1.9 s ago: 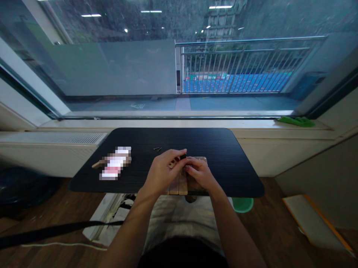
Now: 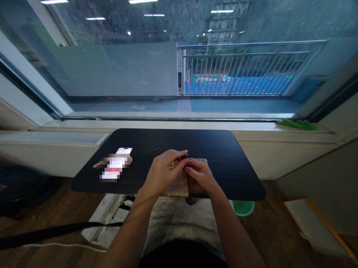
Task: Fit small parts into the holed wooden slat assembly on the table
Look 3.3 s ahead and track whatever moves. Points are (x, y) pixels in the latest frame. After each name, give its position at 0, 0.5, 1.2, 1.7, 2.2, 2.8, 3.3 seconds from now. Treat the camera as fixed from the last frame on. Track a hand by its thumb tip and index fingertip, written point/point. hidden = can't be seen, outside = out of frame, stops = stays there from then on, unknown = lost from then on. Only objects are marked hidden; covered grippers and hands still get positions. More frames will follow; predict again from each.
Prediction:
right hand: (183, 168)/(180, 166) (184, 167)/(179, 164) (185, 168)/(178, 166) (184, 169)/(178, 168) (186, 165)/(180, 165) (192, 156)/(187, 164) (185, 165)/(180, 164)

